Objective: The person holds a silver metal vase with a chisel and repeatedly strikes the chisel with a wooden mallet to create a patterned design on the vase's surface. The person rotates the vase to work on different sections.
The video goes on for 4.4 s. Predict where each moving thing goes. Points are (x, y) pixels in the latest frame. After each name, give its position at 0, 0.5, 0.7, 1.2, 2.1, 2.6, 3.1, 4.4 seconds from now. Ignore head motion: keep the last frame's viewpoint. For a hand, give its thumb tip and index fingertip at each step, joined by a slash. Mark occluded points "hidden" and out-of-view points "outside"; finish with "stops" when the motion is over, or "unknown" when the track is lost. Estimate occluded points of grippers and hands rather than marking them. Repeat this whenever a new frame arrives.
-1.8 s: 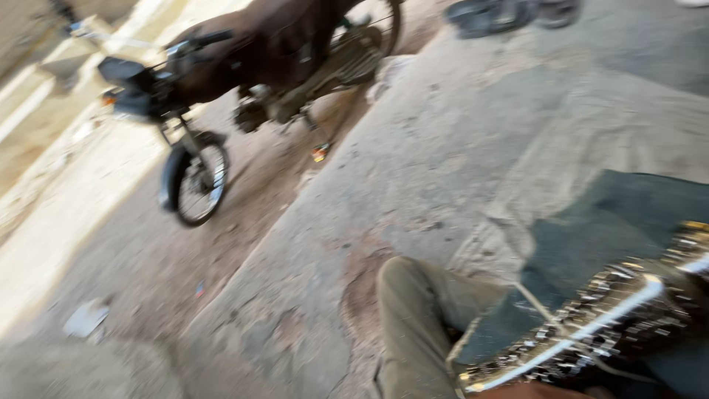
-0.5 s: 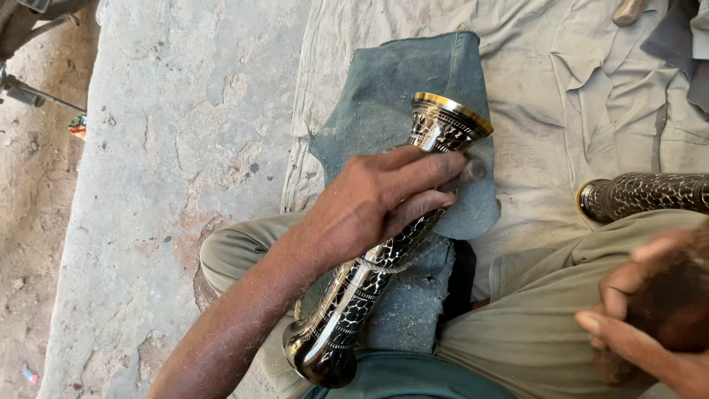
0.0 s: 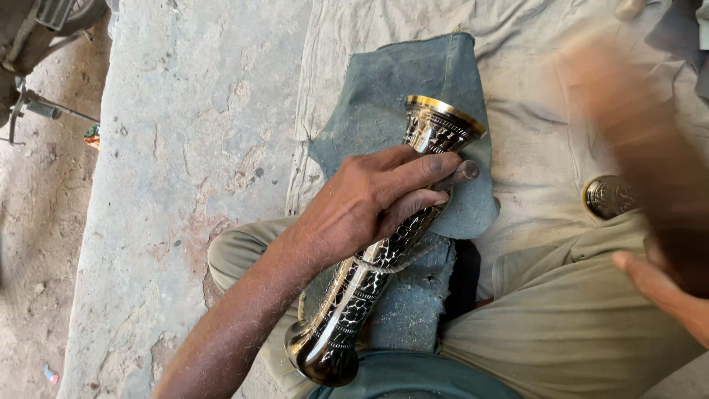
small metal chisel: (454, 178) (450, 177) (451, 175) (449, 176) (451, 173) (451, 173) (449, 180) (442, 162)
wooden stick mallet: (642, 155) (664, 155) (613, 160) (674, 163) (603, 151) (671, 210) (603, 180) (559, 92)
left hand: (444, 203)/(457, 160) (440, 202)/(455, 158) (439, 203)/(454, 158) (437, 201)/(453, 159) (438, 200)/(458, 154) (435, 202)/(454, 156) (432, 201)/(456, 166) (433, 194)/(447, 146)
right hand: (605, 270)/(623, 249) (579, 255)/(599, 222) (609, 219)/(606, 213) (646, 256)/(609, 244) (560, 240)/(571, 205) (568, 234)/(594, 203) (573, 257)/(596, 228) (583, 181)/(585, 139)

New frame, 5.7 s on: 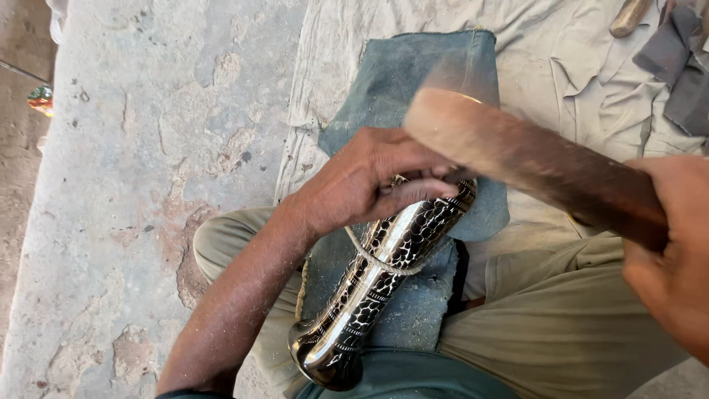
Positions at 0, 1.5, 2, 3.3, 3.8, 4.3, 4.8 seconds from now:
small metal chisel: (452, 176) (438, 218) (443, 215) (444, 219) (419, 205) (426, 173) (435, 186)
wooden stick mallet: (543, 164) (532, 252) (524, 232) (510, 221) (594, 229) (638, 236) (546, 140)
left hand: (452, 198)/(475, 156) (433, 236)/(446, 203) (436, 236)/(449, 201) (441, 238)/(456, 199) (426, 237)/(431, 189) (429, 207)/(429, 168) (433, 213)/(437, 169)
right hand: (600, 211)/(597, 179) (560, 304)/(574, 275) (558, 291)/(573, 260) (554, 279)/(572, 274) (528, 312)/(545, 274) (567, 301)/(571, 279) (632, 211)/(610, 205)

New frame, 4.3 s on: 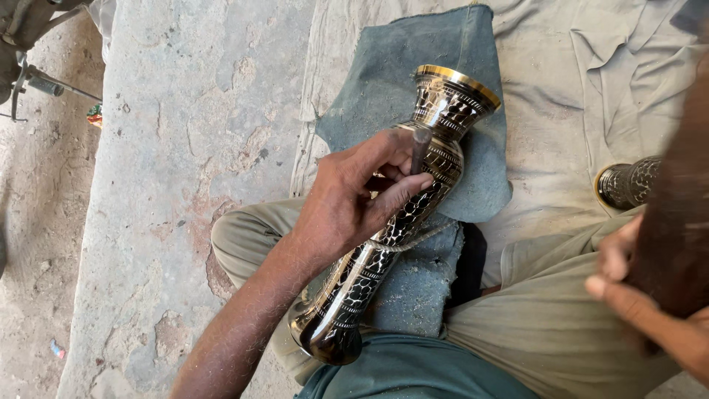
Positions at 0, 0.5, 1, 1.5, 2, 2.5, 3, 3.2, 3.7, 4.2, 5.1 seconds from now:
small metal chisel: (419, 153) (428, 165) (432, 166) (438, 164) (435, 170) (442, 165) (439, 166) (437, 164) (263, 185) (380, 162) (440, 153)
wooden stick mallet: (678, 216) (568, 118) (537, 143) (681, 147) (504, 135) (576, 108) (661, 99) (537, 101) (617, 101) (656, 87) (544, 100)
left hand: (424, 187)/(421, 148) (428, 193)/(429, 147) (429, 195)/(430, 154) (432, 194)/(436, 147) (435, 197)/(439, 151) (436, 195)/(441, 150) (430, 195)/(437, 150) (433, 196)/(435, 153) (297, 198)/(266, 171) (393, 195)/(383, 154) (437, 188)/(443, 140)
right hand: (596, 290)/(600, 267) (671, 189)/(645, 184) (664, 184)/(640, 171) (610, 173)/(605, 148) (588, 183)/(588, 149) (604, 204)/(611, 165) (585, 175)/(590, 148) (594, 174)/(611, 140) (560, 184)/(575, 142) (575, 171)/(597, 136) (626, 153)/(636, 134)

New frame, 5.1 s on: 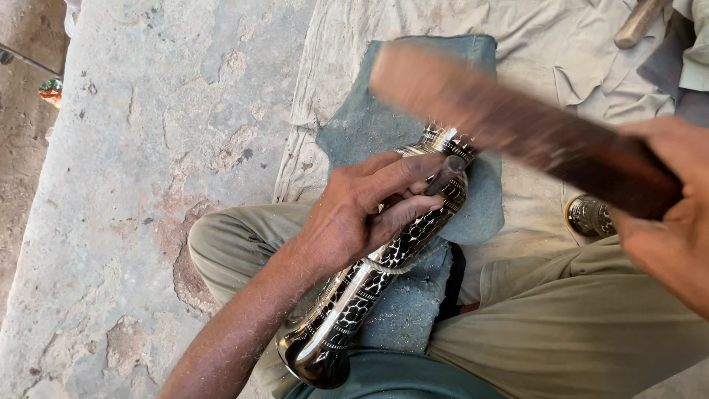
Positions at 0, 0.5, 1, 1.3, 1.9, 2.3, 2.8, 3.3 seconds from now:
wooden stick mallet: (532, 131) (514, 113) (632, 109) (519, 127) (553, 132) (630, 156) (650, 267) (680, 199)
right hand: (601, 188)/(611, 172) (586, 193)/(585, 161) (577, 193)/(573, 154) (563, 202)/(552, 155) (596, 198)/(613, 168) (627, 215)/(633, 219) (636, 219)/(650, 225) (636, 207)/(657, 215)

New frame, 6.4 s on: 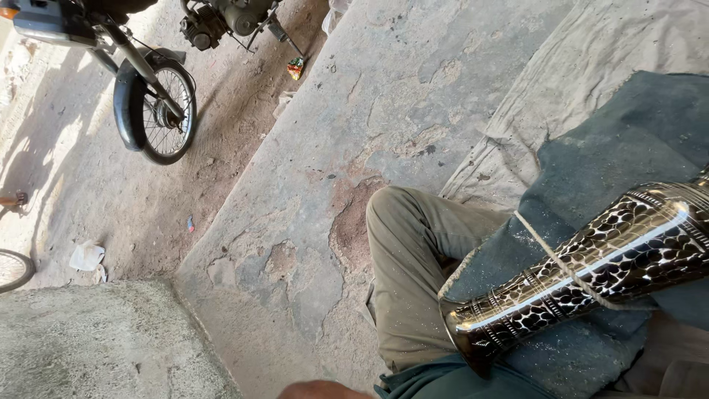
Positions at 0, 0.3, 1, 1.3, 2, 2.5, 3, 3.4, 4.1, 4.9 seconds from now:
black and silver engraved metal vase: (593, 266) (593, 266) (577, 276) (579, 277) (589, 287) (592, 290) (593, 289) (593, 291) (591, 289) (597, 284)
small metal chisel: hidden hidden (614, 196) (661, 223) (692, 238) (696, 247) (702, 243) (696, 244) (689, 243) (696, 206)

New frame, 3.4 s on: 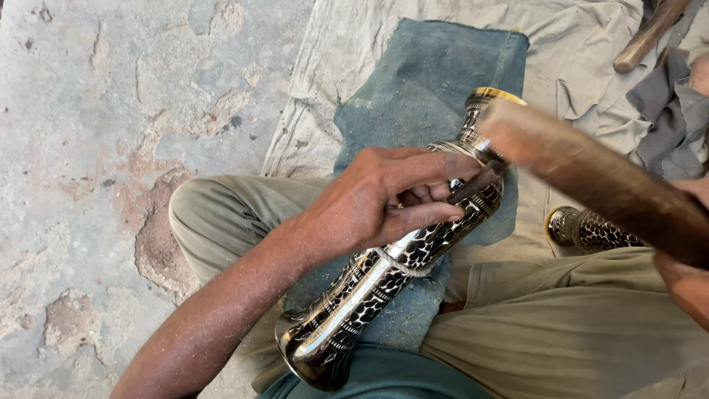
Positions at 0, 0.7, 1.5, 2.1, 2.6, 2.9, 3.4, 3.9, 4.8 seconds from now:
small metal chisel: (471, 185) (466, 185) (466, 152) (458, 151) (467, 152) (467, 162) (472, 168) (481, 170) (425, 173)
wooden stick mallet: (598, 180) (696, 246) (688, 207) (652, 90) (659, 85) (565, 152) (562, 160) (599, 138) (628, 100)
left hand: (460, 216)/(479, 167) (451, 219)/(469, 172) (463, 191)/(468, 137) (454, 186)/(454, 137) (461, 189)/(466, 136) (463, 192)/(467, 141) (466, 197)/(475, 143) (467, 201)/(483, 155) (425, 201)/(423, 172)
right hand: (681, 228)/(660, 222) (634, 227)/(644, 223) (620, 218)/(635, 215) (612, 205)/(620, 199) (614, 209)/(622, 201) (617, 202)/(624, 192) (614, 210)/(621, 198) (614, 209)/(620, 195) (611, 201)/(622, 176)

